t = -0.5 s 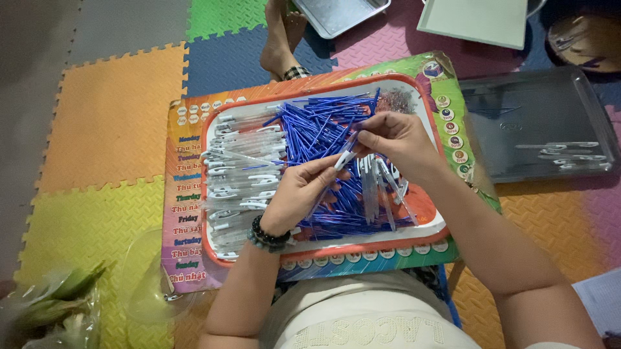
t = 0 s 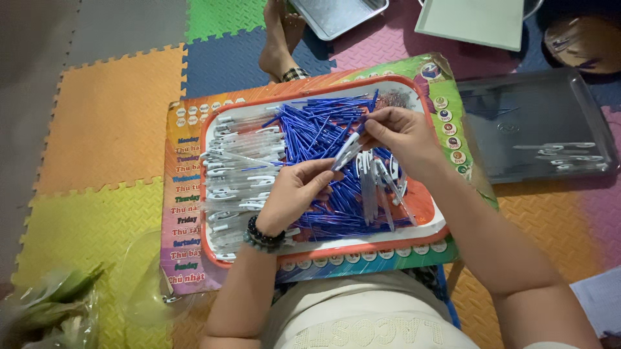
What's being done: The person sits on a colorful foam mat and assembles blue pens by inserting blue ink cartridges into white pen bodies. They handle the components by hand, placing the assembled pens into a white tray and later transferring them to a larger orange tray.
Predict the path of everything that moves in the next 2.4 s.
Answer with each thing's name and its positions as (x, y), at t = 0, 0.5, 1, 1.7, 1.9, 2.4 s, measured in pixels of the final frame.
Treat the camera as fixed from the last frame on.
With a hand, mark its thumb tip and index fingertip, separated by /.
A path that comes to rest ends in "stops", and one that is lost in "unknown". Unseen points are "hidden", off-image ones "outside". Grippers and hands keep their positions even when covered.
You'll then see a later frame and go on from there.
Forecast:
clear pen with white clip and blue ink cartridge: (347, 150) (347, 153) (347, 154) (105, 196) (112, 267) hidden
left hand: (332, 173)/(337, 157) (333, 175)/(340, 162) (334, 178)/(339, 165) (120, 217)/(112, 213) (115, 278)/(115, 278) (116, 217)/(103, 210)
right hand: (369, 123)/(366, 121) (364, 131)/(360, 130) (364, 134)/(361, 133) (345, 160)/(347, 158) (335, 168)/(336, 165) (301, 191)/(309, 195)

